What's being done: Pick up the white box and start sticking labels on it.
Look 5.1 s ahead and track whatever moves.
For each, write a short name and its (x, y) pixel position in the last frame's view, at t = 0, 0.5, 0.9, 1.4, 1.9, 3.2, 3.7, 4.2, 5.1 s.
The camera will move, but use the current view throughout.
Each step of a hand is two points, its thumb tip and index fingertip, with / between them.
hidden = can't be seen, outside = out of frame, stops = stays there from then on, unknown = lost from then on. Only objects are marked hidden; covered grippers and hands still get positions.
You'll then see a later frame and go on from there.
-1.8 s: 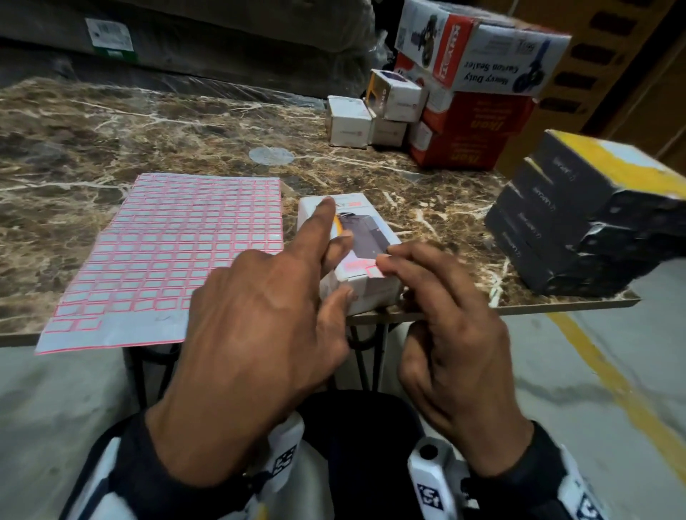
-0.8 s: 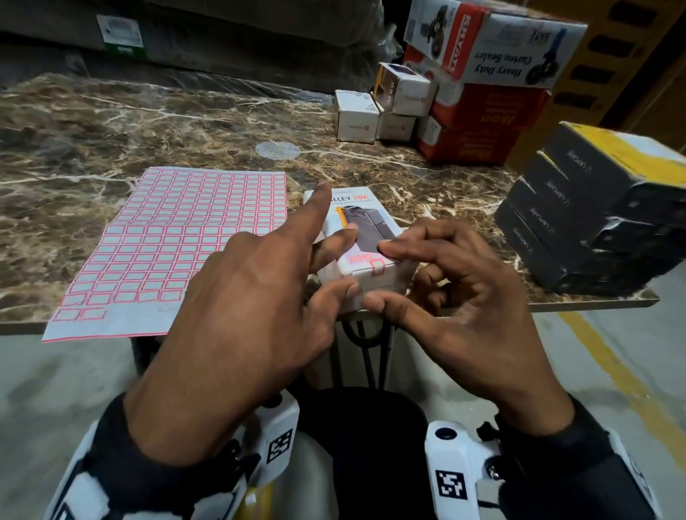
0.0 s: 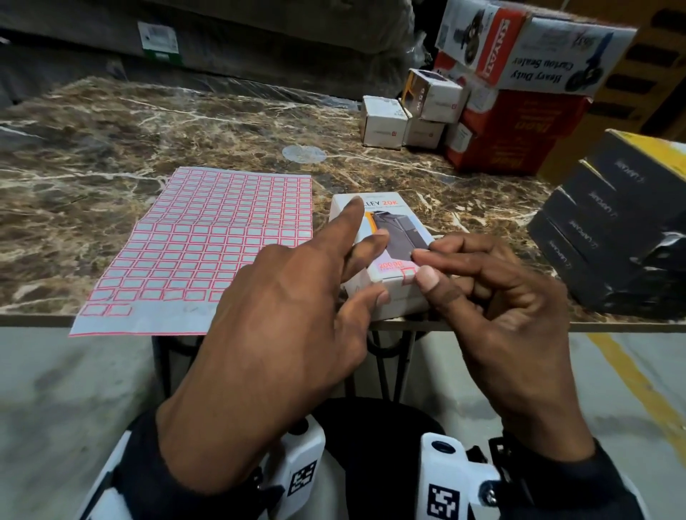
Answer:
white power bank box: (384, 249) (387, 247) (388, 248) (369, 246) (430, 264) (401, 255) stops
sheet of red-bordered labels: (209, 244) (209, 244) (209, 244) (209, 244) (209, 244) (209, 244) (209, 247) (231, 267) (232, 278)
left hand: (393, 305)/(379, 199) (380, 303)/(371, 203) (404, 305)/(384, 192) (301, 228)/(292, 162) (357, 335)/(365, 170) (240, 312)/(210, 243) (50, 375)/(52, 294) (125, 387)/(86, 307) (126, 374)/(56, 259)
right hand: (423, 277)/(420, 257) (430, 264)/(423, 260) (453, 257)/(453, 245) (412, 296)/(428, 239) (517, 175)/(488, 244) (376, 326)/(395, 317) (165, 316)/(150, 346) (199, 376)/(209, 345) (158, 376)/(189, 334)

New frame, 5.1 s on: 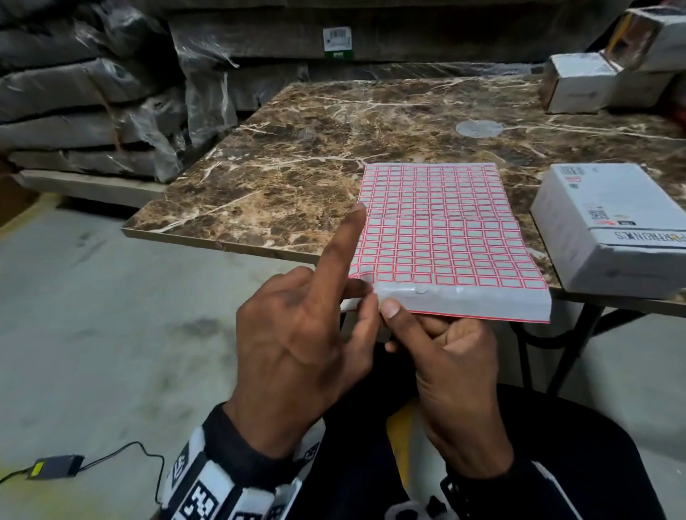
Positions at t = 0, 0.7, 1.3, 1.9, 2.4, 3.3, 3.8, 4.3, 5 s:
sheet of red-bordered labels: (442, 238) (448, 237) (453, 236) (451, 237) (451, 238) (451, 235) (451, 238) (456, 231) (468, 226)
small red-bordered label: (367, 289) (385, 294) (397, 292) (386, 293) (381, 292) (386, 293) (380, 293) (380, 281) (502, 287)
left hand: (377, 297)/(351, 211) (387, 309)/(366, 208) (395, 296)/(381, 201) (375, 285)/(341, 204) (368, 284)/(330, 220) (381, 285)/(336, 219) (371, 283)/(331, 231) (367, 273)/(330, 222) (478, 287)/(451, 244)
right hand: (388, 306)/(399, 281) (402, 309)/(413, 289) (403, 312)/(416, 288) (410, 308)/(421, 288) (416, 309)/(434, 280) (419, 312)/(435, 278) (425, 314)/(439, 278) (424, 296)/(443, 276) (535, 310)/(545, 282)

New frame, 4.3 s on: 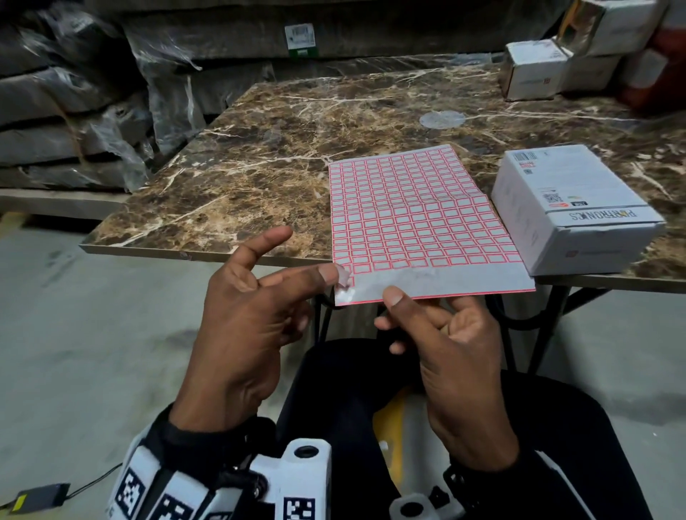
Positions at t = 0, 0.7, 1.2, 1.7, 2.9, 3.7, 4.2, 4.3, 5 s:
white power bank box: (573, 209) (573, 209) (573, 209) (573, 209) (571, 193) (576, 200) (574, 199) stops
small red-bordered label: (343, 279) (451, 276) (595, 274) outside (621, 217) (614, 219) stops
left hand: (331, 271)/(292, 223) (435, 277)/(412, 236) (591, 275)/(535, 226) (597, 257)/(557, 215) (594, 237)/(583, 167) (580, 237)/(579, 171) (573, 236)/(580, 170) (569, 235)/(577, 170) (564, 236)/(579, 167)
right hand: (389, 290)/(408, 269) (486, 296)/(498, 268) (636, 297)/outside outside (627, 230)/outside (642, 245)/(680, 154) (685, 259)/(623, 205) outside/(622, 195) (640, 191)/(628, 185)

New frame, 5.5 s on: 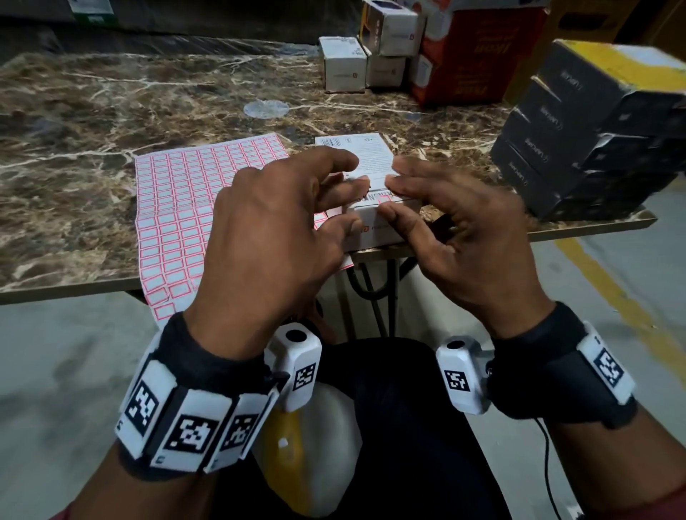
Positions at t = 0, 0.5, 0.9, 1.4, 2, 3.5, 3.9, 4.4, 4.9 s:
white power bank box: (367, 188) (365, 181) (367, 183) (367, 187) (365, 183) (364, 183) (371, 186) (480, 169) (488, 179)
small red-bordered label: (382, 199) (382, 199) (382, 199) (382, 199) (382, 199) hidden (393, 196) (524, 176) (531, 183)
left hand: (359, 215)/(355, 161) (351, 219)/(385, 186) (357, 218)/(369, 192) (351, 217)/(361, 177) (352, 219)/(364, 181) (357, 219)/(365, 179) (330, 232)/(358, 164) (350, 228)/(378, 121) (397, 238)/(417, 172)
right hand: (393, 202)/(398, 179) (402, 201)/(412, 165) (405, 213)/(409, 177) (397, 206)/(408, 180) (391, 215)/(395, 191) (396, 216)/(390, 186) (363, 233)/(392, 182) (482, 192)/(542, 160) (485, 213)/(511, 217)

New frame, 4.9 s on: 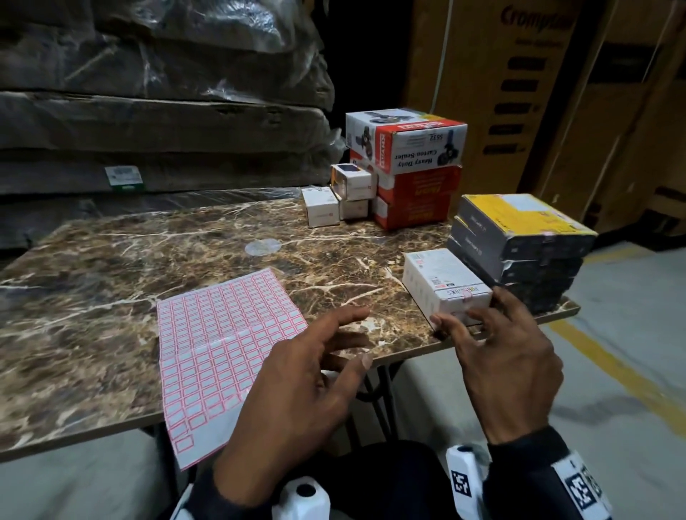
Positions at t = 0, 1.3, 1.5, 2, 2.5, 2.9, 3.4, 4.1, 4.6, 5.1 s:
white power bank box: (319, 206) (319, 206) (319, 206) (319, 205) (309, 218) (325, 247) (342, 313) (330, 301) (338, 310) (338, 310)
left hand: (368, 358)/(374, 311) (283, 141)/(293, 173) (286, 149)/(301, 188) (291, 155)/(307, 197) (243, 129)/(273, 165) (308, 209)/(301, 178) (319, 278)/(347, 250) (245, 269)/(254, 265) (221, 310)/(228, 308) (86, 471)/(91, 462)
right hand: (440, 322)/(462, 323) (349, 170)/(341, 191) (356, 168)/(336, 195) (352, 168)/(334, 198) (321, 208)/(330, 201) (341, 249)/(343, 257) (357, 319)/(360, 345) (331, 330)/(355, 293) (364, 343)/(369, 317) (175, 480)/(178, 471)

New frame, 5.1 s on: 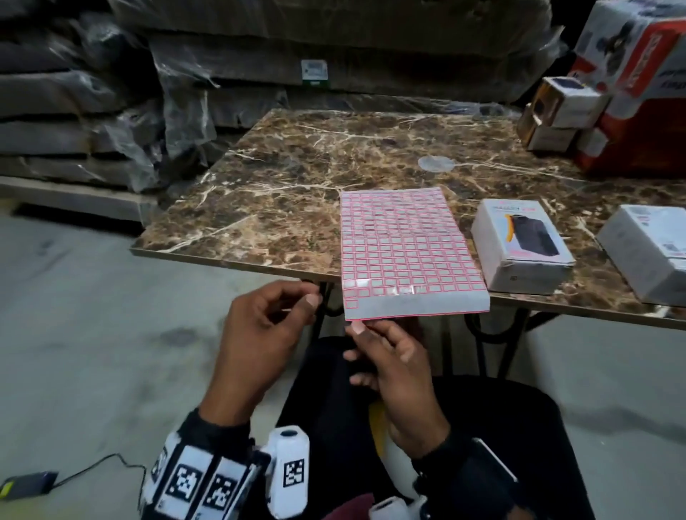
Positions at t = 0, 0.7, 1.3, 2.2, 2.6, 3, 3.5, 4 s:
sheet of red-bordered labels: (407, 250) (409, 243) (408, 247) (409, 245) (404, 242) (401, 235) (403, 227) (403, 227)
small red-bordered label: (350, 302) (350, 302) (352, 304) (352, 306) (339, 300) (326, 294) (347, 301) (407, 312)
left hand: (312, 295)/(315, 291) (350, 299)/(346, 278) (349, 300)/(351, 296) (344, 297)/(345, 297) (330, 292)/(333, 296) (315, 288)/(316, 292) (332, 297)/(336, 302) (396, 308)/(400, 312)
right hand: (358, 326)/(354, 322) (372, 303)/(358, 306) (371, 309)/(361, 317) (377, 308)/(363, 316) (371, 299)/(357, 310) (368, 288)/(352, 304) (362, 300)/(361, 301) (417, 324)/(426, 299)

